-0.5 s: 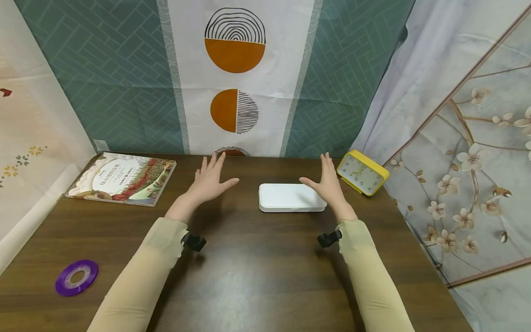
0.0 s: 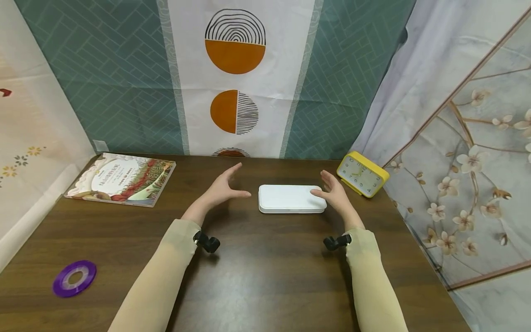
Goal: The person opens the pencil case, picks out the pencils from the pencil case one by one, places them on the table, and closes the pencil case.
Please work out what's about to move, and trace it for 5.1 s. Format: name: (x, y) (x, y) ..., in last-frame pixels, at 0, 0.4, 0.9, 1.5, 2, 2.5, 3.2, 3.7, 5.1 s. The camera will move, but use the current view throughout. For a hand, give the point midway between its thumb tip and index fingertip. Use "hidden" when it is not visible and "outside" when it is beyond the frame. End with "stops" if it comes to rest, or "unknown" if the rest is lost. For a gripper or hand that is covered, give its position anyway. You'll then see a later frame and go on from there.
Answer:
left hand: (244, 178) (252, 189) (262, 196) (263, 197) (263, 197) (263, 194) (264, 198) (265, 192) (260, 169)
right hand: (315, 180) (315, 191) (316, 198) stops

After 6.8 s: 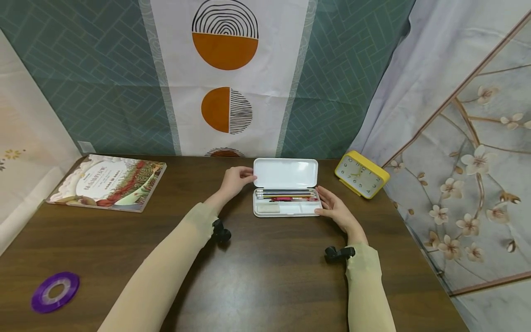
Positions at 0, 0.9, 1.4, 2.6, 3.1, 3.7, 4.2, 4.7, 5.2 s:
blue and silver striped pencil: (285, 190) (285, 190) (285, 190) (286, 190) (284, 189) (255, 182) (223, 183) (217, 191) (218, 195)
left hand: (253, 174) (263, 179) (268, 187) (271, 192) (268, 186) (233, 179) (203, 181) (197, 188) (200, 192)

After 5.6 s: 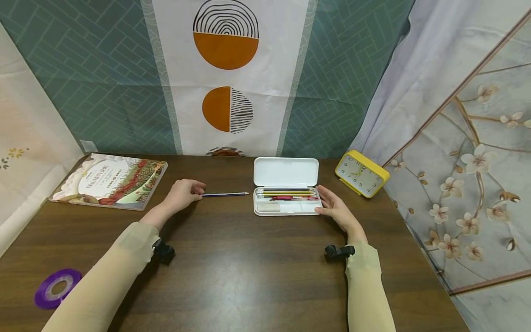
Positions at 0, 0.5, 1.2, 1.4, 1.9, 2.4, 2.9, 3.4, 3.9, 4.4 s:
yellow and black striped pencil: hidden hidden (287, 191) (287, 191) (287, 191) (286, 191) (287, 191) (283, 189) (259, 187) (226, 190)
left hand: (201, 191) (230, 181) (266, 183) (269, 186) (269, 192) (269, 192) (270, 190) (267, 187) (241, 185) (209, 188)

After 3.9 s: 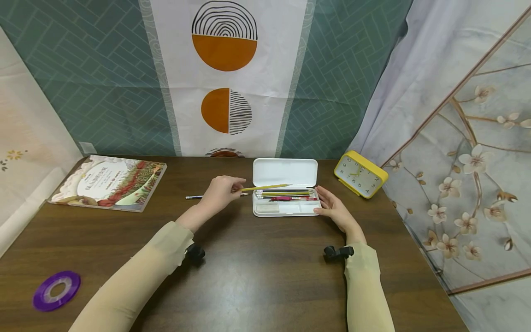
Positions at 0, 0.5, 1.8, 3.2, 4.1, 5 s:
yellow and black striped pencil: (258, 188) (224, 191) (216, 201) stops
left hand: (240, 186) (208, 189) (198, 198) (248, 184) (268, 192) (271, 193)

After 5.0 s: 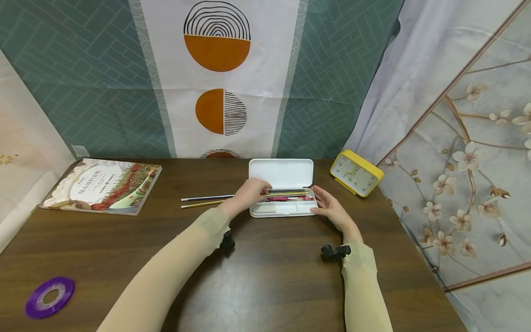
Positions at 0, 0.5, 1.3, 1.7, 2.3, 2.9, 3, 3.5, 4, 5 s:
yellow and black striped pencil: (282, 192) (281, 193) (259, 187) (227, 192) (212, 201) (212, 208) (212, 209) (212, 210) (198, 212) (198, 212)
left hand: (267, 193) (265, 192) (241, 184) (212, 189) (192, 200) (196, 206) (196, 207) (196, 208) (220, 192) (264, 192)

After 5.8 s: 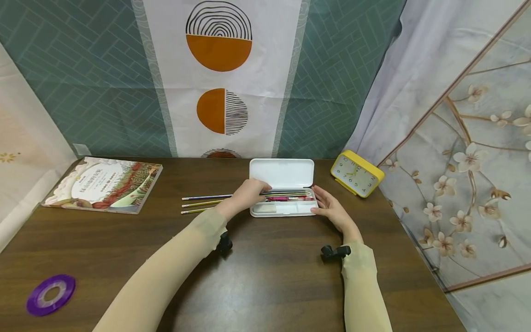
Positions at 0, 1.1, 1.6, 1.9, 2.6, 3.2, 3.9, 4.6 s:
black and silver striped pencil: (282, 193) (282, 195) (273, 190) (260, 187) (219, 197) (214, 211) stops
left hand: (266, 193) (267, 193) (259, 187) (241, 186) (199, 197) (194, 209) (193, 212) (201, 207)

